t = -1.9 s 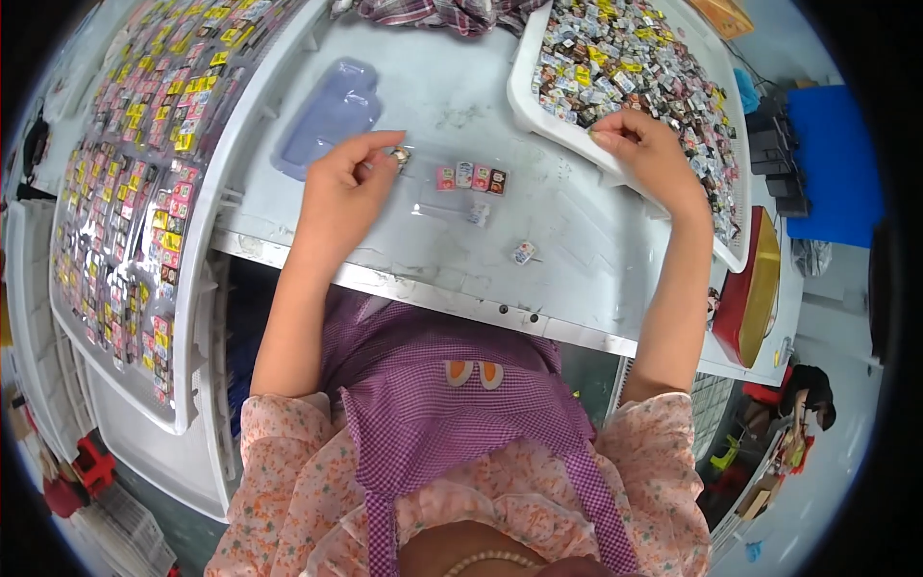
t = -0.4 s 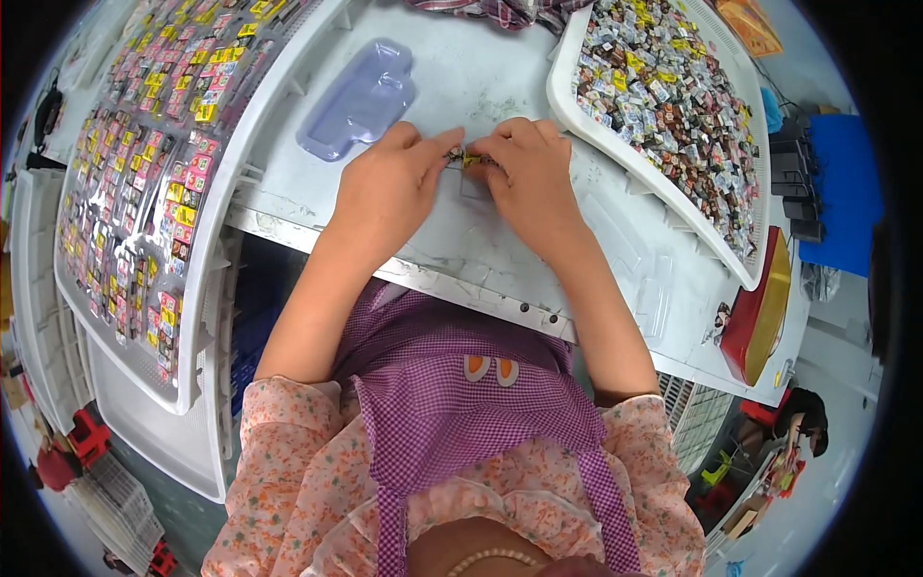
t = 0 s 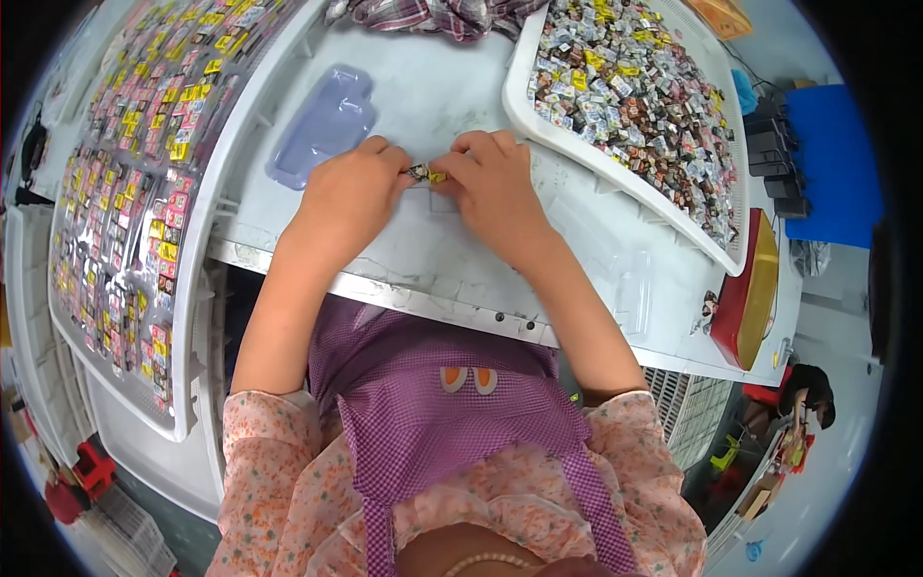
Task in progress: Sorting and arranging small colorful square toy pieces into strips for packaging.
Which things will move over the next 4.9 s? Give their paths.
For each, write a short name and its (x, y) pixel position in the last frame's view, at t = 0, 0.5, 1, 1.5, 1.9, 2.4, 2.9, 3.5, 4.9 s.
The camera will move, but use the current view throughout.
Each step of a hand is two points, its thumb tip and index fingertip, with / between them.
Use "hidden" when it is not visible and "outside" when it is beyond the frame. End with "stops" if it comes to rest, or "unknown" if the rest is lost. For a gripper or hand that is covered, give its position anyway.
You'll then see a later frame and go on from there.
clear blister tray with colorful pieces: (447, 188) (452, 184) (450, 182) (447, 176) (444, 176) (446, 175) (446, 175) (446, 174) (443, 164)
yellow square toy piece: (437, 176) (437, 170) (437, 170) (426, 167) (426, 167) (426, 167) (426, 167) (429, 167) (422, 162)
yellow square toy piece: hidden hidden hidden (594, 85) (474, 179) (466, 185) (464, 188) hidden (461, 159)
left hand: (396, 178)/(403, 167) (394, 170)/(407, 164) (406, 171)/(410, 158) (407, 173)/(398, 166) (385, 174)/(385, 170) (396, 197)/(405, 178) (398, 198)/(406, 177) (395, 198)/(411, 177) (386, 202)/(400, 180)
right hand: (446, 189)/(437, 169) (641, 68)/(648, 54) (620, 62)/(620, 51) (597, 100)/(599, 78) (479, 193)/(482, 179) (470, 202)/(474, 184) (477, 199)/(463, 182) (494, 192)/(467, 188) (477, 186)/(466, 175)

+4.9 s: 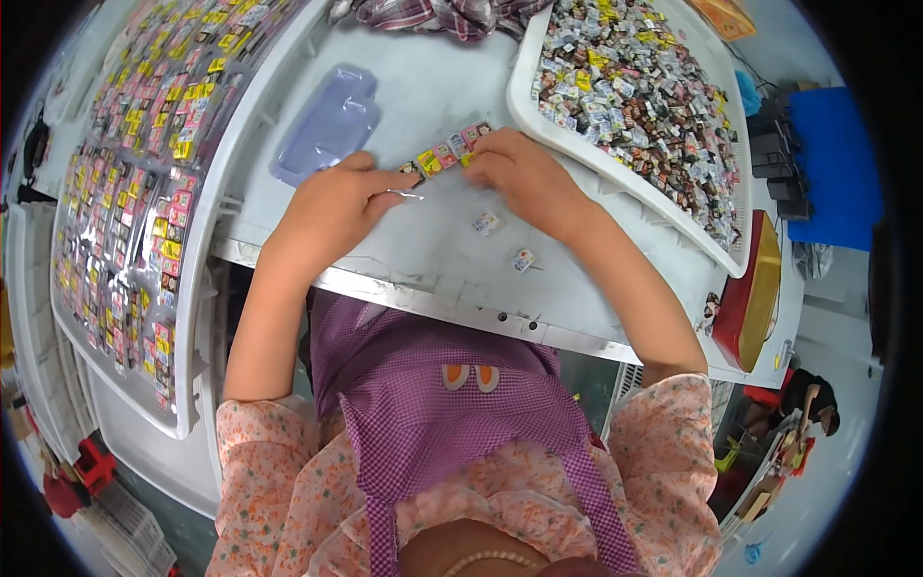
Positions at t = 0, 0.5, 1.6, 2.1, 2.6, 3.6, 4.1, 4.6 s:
clear blister tray with colorful pieces: (448, 163) (450, 163) (447, 167) (456, 148) (456, 148) (438, 171) (442, 169) (427, 182)
black square toy piece: (411, 172) (408, 178) (408, 178) (408, 178) (408, 178) (411, 173) (403, 175) (383, 169)
yellow square toy piece: (467, 159) (447, 198) stops
white square toy piece: hidden (358, 224) (393, 179) (428, 178) hidden hidden hidden (399, 169)
left hand: (391, 201)/(406, 179) (375, 197)/(389, 169) (385, 151)/(389, 136) (412, 153)/(427, 140) (384, 167)/(400, 142) (374, 224)/(404, 188) (366, 220)/(399, 185) (340, 192)/(365, 160)
right hand: (483, 185)/(471, 175) (506, 197)/(492, 176) (456, 169)/(454, 142) (435, 193)/(425, 166) (467, 159)/(461, 140) (431, 178)/(423, 162) (419, 239)/(416, 163) (436, 229)/(444, 155)

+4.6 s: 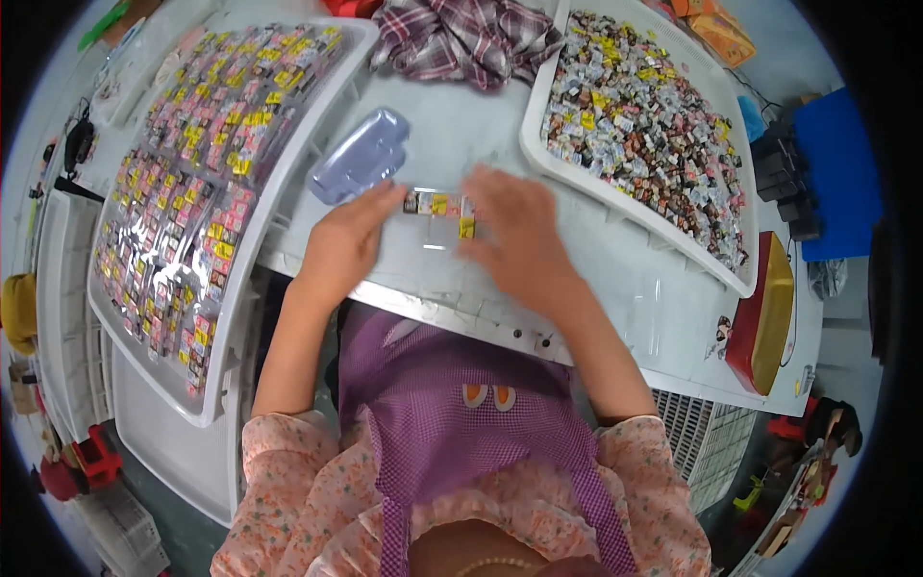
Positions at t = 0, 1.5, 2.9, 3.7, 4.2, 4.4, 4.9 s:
clear blister tray with colorful pieces: (450, 215) (453, 216) (457, 212) (452, 209) (472, 202) (476, 200) (452, 212)
black square toy piece: (411, 202) (411, 202) (411, 202) (415, 199) (436, 179) (442, 179) (404, 192)
yellow square toy piece: (440, 205) (440, 205) (440, 205) (441, 200) (457, 192) (466, 190) (427, 203)
yellow square toy piece: (467, 228) (467, 228) hidden (474, 223) (484, 221) (490, 223) (473, 236)
white square toy piece: hidden (514, 222) (541, 218) stops
white square toy piece: (425, 203) (425, 203) (425, 203) (428, 200) (448, 186) (455, 184) (420, 198)
left hand: (375, 223)/(397, 196) (431, 244)/(444, 230) (393, 212)/(401, 202) (391, 185)/(394, 176) (428, 179)/(421, 152) (433, 177)/(433, 152) (397, 197)/(399, 176)
right hand: (457, 257)/(464, 192) (506, 242)/(502, 214) (441, 263)/(439, 231) (460, 252)/(456, 175) (479, 234)/(481, 166) (498, 206)/(496, 162) (487, 214)/(476, 186)

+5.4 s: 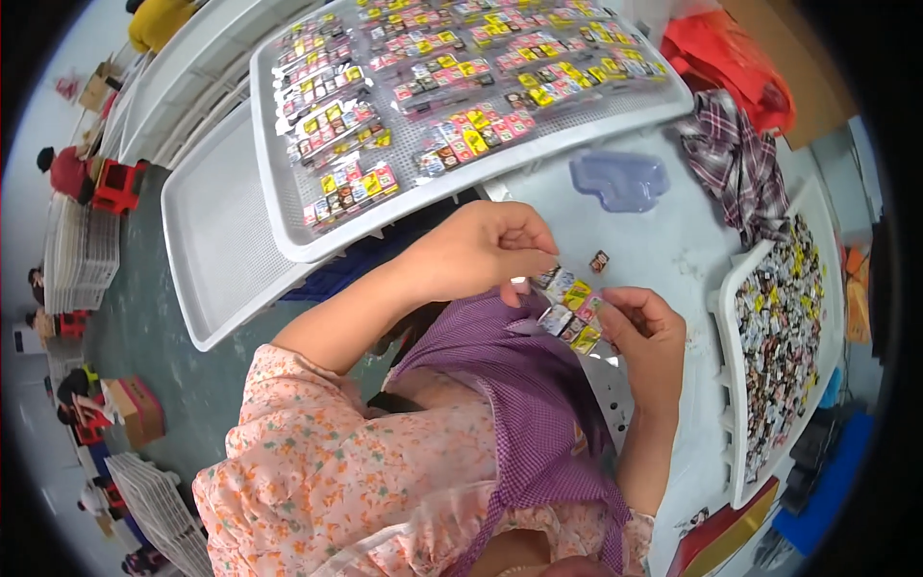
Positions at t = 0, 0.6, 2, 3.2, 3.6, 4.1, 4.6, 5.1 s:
clear blister tray with colorful pieces: (574, 307) (341, 169) (345, 186) (344, 196) stops
left hand: (547, 263)/(545, 258) (276, 162)/(278, 163) (351, 212)/(360, 170) (309, 152)/(320, 122) (313, 170)/(326, 132) (312, 170)/(330, 122) (320, 167)/(332, 122) (305, 175)/(319, 146)
right hand: (602, 313)/(605, 291) (660, 319)/(662, 283) (638, 332)/(636, 306) (623, 339)/(622, 317) (618, 338)/(617, 316) (614, 339)/(612, 318) (615, 337)/(613, 317) (641, 362)/(646, 338)

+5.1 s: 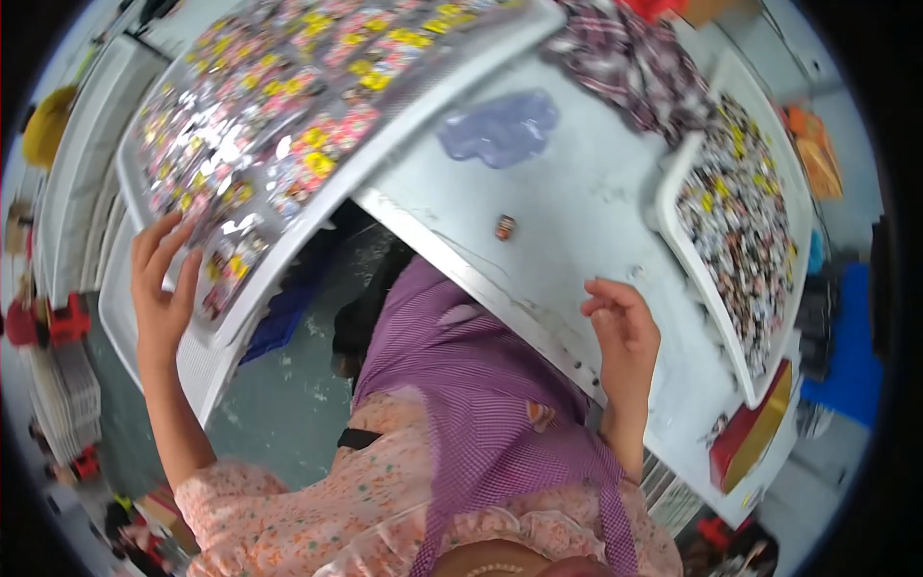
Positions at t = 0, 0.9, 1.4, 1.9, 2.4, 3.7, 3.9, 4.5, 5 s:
stack of bluish blister trays: (499, 128) (560, 181) (553, 176) stops
clear blister tray: hidden hidden hidden (618, 325) (589, 297) (573, 314) (573, 314) (556, 321) (560, 333)
white square toy piece: hidden (618, 325) (618, 325) (600, 308) (564, 270) (576, 293) (569, 295) (550, 301) (552, 303)
left hand: (193, 260)/(191, 228) (529, 206)/(540, 195) (540, 216)/(555, 205) (581, 331)/(594, 326) (550, 275)/(566, 267) (564, 299)/(578, 284) (557, 302)/(575, 287) (536, 309)/(570, 292) (543, 313)/(565, 294)
right hand: (594, 311)/(590, 285) (675, 307)/(686, 290) (646, 332)/(672, 307) (638, 324)/(645, 305) (626, 280)/(628, 258) (586, 335)/(583, 308) (579, 343)/(575, 315) (550, 356)/(549, 331) (562, 363)/(563, 341)

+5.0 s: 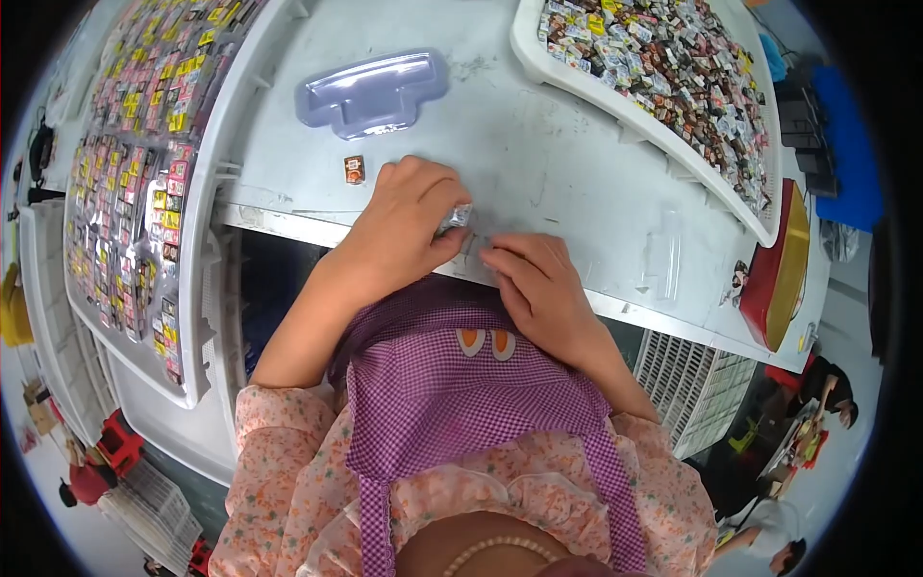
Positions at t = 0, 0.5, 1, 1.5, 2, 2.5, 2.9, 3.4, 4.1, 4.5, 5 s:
clear blister tray: (476, 248) (477, 242) (503, 250) (518, 239) (525, 226) (501, 209) (519, 218) (530, 211) stops
white square toy piece: hidden (527, 243) (513, 246) (539, 227) (550, 205) (507, 193) stops
white square toy piece: (457, 218) (434, 204) (498, 237) (499, 225) (500, 212) (485, 190) stops
left hand: (454, 233)/(464, 202) (430, 221)/(429, 187) (485, 250)/(500, 224) (490, 243)/(510, 226) (486, 243)/(501, 225) (468, 217)/(481, 201) (464, 223)/(477, 202) (463, 219)/(478, 191) stops
right hand: (502, 278)/(486, 254) (541, 257)/(528, 228) (523, 260)/(511, 237) (545, 254)/(532, 235) (560, 232)/(550, 218) (523, 228)/(507, 205) (553, 215)/(544, 187) (671, 97)/(681, 77) (640, 19)/(646, 15) (633, 34)/(638, 31) (624, 33)/(635, 36)

